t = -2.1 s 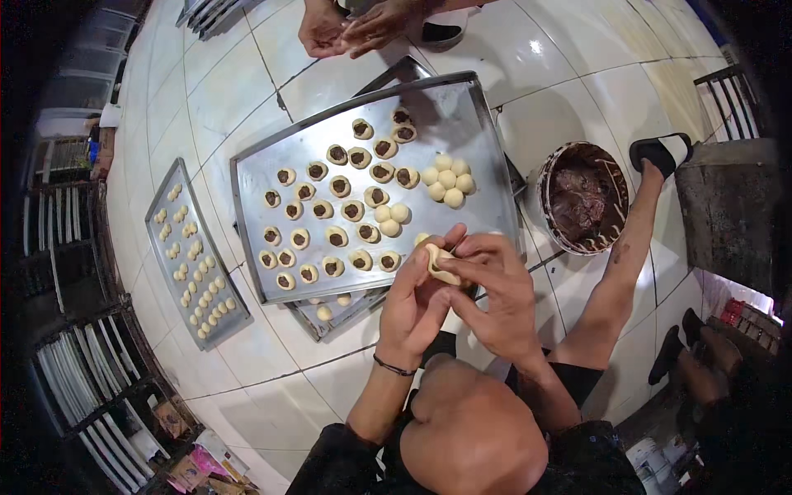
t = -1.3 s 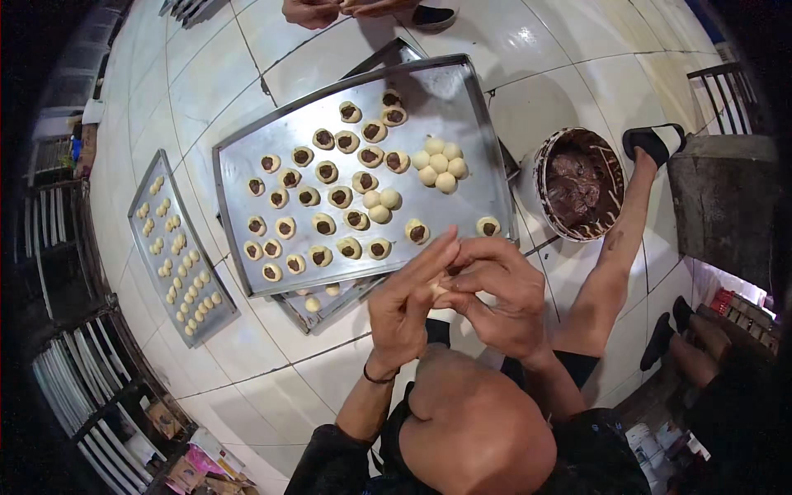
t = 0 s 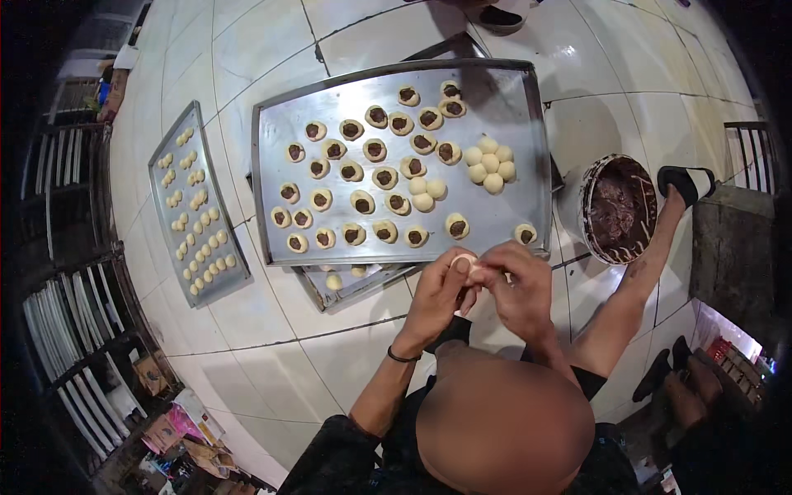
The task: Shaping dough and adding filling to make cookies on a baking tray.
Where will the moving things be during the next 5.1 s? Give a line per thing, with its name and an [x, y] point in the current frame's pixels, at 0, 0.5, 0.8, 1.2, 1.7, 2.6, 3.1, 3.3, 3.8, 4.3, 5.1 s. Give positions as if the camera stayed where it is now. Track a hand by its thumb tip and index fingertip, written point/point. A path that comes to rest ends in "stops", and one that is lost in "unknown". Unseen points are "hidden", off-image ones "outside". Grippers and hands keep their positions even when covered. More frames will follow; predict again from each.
chocolate-filled dough piece: [465, 265] [439, 228] [449, 178] [455, 182] stops
chocolate-filled dough piece: [457, 225] [457, 225] [457, 225] [451, 227] [479, 230] [505, 252] [481, 247] [497, 252] [516, 263] [513, 273] [474, 240]
left hand: [465, 264]/[478, 256] [443, 243]/[432, 209] [432, 251]/[429, 223] [437, 258]/[439, 235] [461, 261]/[468, 229] [495, 254]/[500, 229] [471, 239]/[474, 222] [494, 251]/[499, 233] [505, 264]/[514, 229] [485, 267]/[504, 213] [461, 231]/[480, 222]
right hand: [480, 273]/[479, 261] [452, 230]/[454, 213] [453, 179]/[456, 171] [455, 219]/[458, 218] [504, 254]/[501, 215] [515, 261]/[521, 244] [494, 265]/[500, 254] [508, 254]/[511, 237] [522, 265]/[530, 256] [510, 289]/[516, 275] [483, 247]/[478, 232]

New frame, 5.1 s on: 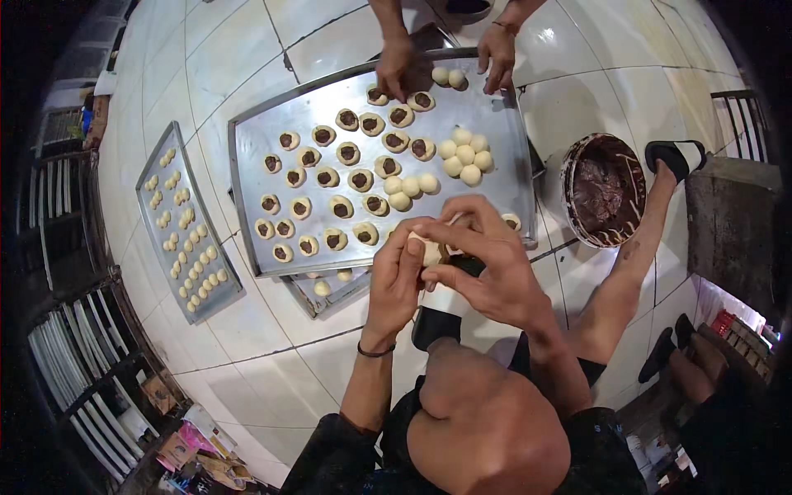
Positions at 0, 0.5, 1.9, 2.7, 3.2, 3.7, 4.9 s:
chocolate-filled dough piece: [428, 250] [430, 262] [420, 200] stops
chocolate-filled dough piece: [510, 223] [510, 223] [478, 227] [431, 233] [453, 257] [469, 258] [426, 242]
left hand: [417, 241]/[441, 228] [426, 260]/[443, 249] [435, 240]/[440, 224] [413, 242]/[423, 225] [446, 260]/[450, 235] [476, 276]/[487, 216] [424, 249]/[436, 235]
right hand: [440, 257]/[433, 241] [439, 262]/[437, 256] [483, 223]/[477, 220] [458, 257]/[461, 228] [465, 269]/[465, 239] [480, 262]/[479, 243] [440, 249]/[435, 240]

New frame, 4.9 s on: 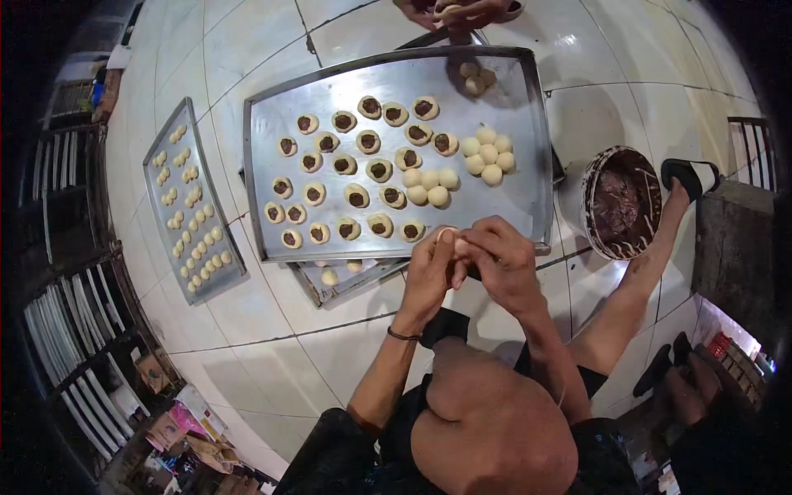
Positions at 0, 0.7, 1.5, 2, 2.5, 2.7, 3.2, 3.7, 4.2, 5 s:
chocolate-filled dough piece: [449, 238] [443, 161] stops
chocolate-filled dough piece: [444, 144] [444, 144] [442, 192] [476, 218] [504, 241] [495, 241] [512, 266] [486, 280] [466, 248] [444, 230]
left hand: [451, 245]/[462, 231] [421, 217]/[406, 187] [415, 210]/[418, 190] [470, 227]/[472, 204] [515, 246]/[522, 218] [498, 240]/[508, 216] [525, 267]/[542, 232] [493, 292]/[491, 205] [450, 249]/[465, 214] [441, 226]/[451, 212]
right hand: [469, 246]/[465, 237] [445, 168]/[446, 159] [468, 180]/[458, 164] [491, 244]/[501, 212] [530, 257]/[532, 233] [511, 259]/[518, 238] [534, 278]/[539, 259] [494, 285]/[509, 281] [468, 268]/[474, 249] [451, 228]/[448, 215]

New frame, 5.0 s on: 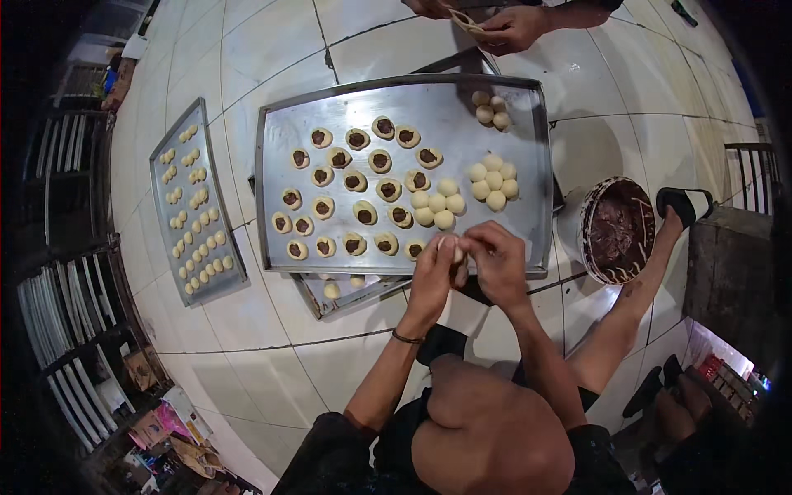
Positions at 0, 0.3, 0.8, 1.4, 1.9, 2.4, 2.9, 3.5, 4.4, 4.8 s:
chocolate-filled dough piece: [455, 249] [448, 207] [472, 181] [435, 188] stops
chocolate-filled dough piece: [417, 181] [417, 181] [419, 182] [368, 213] [449, 237] [493, 241] [510, 266] [523, 284] [477, 265] [476, 266]
left hand: [454, 244]/[463, 232] [460, 223]/[453, 188] [414, 169]/[412, 166] [338, 216]/[353, 201] [424, 243]/[437, 216] [489, 239]/[493, 214] [521, 277]/[522, 240] [525, 298]/[548, 250] [469, 255]/[488, 250] [480, 265]/[492, 255]
right hand: [464, 247]/[461, 235] [456, 209]/[460, 194] [477, 177]/[479, 168] [446, 187]/[440, 175] [466, 268]/[454, 223] [512, 276]/[525, 246] [537, 277]/[544, 249] [524, 295]/[533, 285] [486, 274]/[487, 259] [490, 270]/[488, 257]

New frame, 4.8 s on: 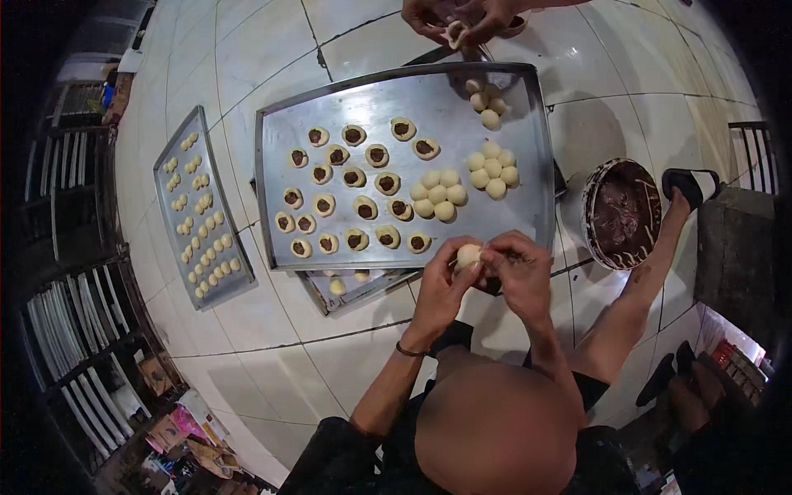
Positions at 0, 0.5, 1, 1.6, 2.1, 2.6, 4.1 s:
chocolate-filled dough piece: [469, 257] [360, 233] [347, 214] stops
chocolate-filled dough piece: [418, 243] [421, 242] [442, 238] [477, 244] [512, 260] [493, 248] [494, 264]
left hand: [474, 257]/[487, 245] [368, 236]/[361, 218] [352, 216]/[343, 200] [471, 255]/[475, 227] [494, 252]/[496, 219] [478, 243]/[485, 219] [484, 275]/[494, 236]
right hand: [485, 261]/[482, 247] [443, 241]/[436, 227] [451, 238]/[447, 227] [485, 274]/[495, 250] [513, 283]/[523, 257] [504, 274]/[515, 261] [499, 282]/[505, 265]

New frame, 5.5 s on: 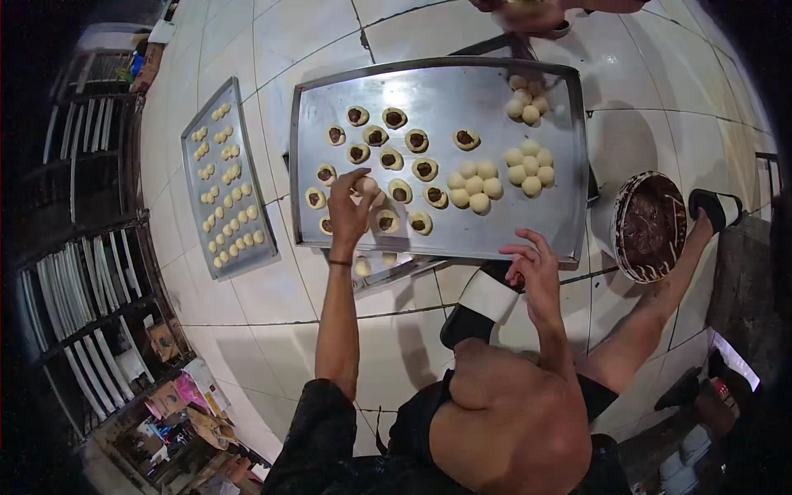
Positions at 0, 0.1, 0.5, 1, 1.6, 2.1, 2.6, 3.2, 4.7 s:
chocolate-filled dough piece: [400, 192] [400, 192] [400, 192] [400, 192] [476, 234] [506, 238] [499, 260] [510, 272] [506, 250]
left hand: [373, 193]/[369, 171] [371, 186]/[368, 165] [371, 203]/[380, 186] [382, 189]/[388, 176] [464, 230]/[475, 208] [521, 236]/[514, 204] [528, 246]/[514, 197] [563, 269]/[546, 195] [527, 256]/[526, 232]
right hand: [517, 262]/[519, 232] [521, 264]/[520, 237] [535, 262]/[532, 241] [542, 265]/[539, 245] [504, 252]/[510, 206] [528, 258]/[540, 233] [545, 270]/[549, 255] [561, 272]/[573, 256] [532, 258]/[536, 229]

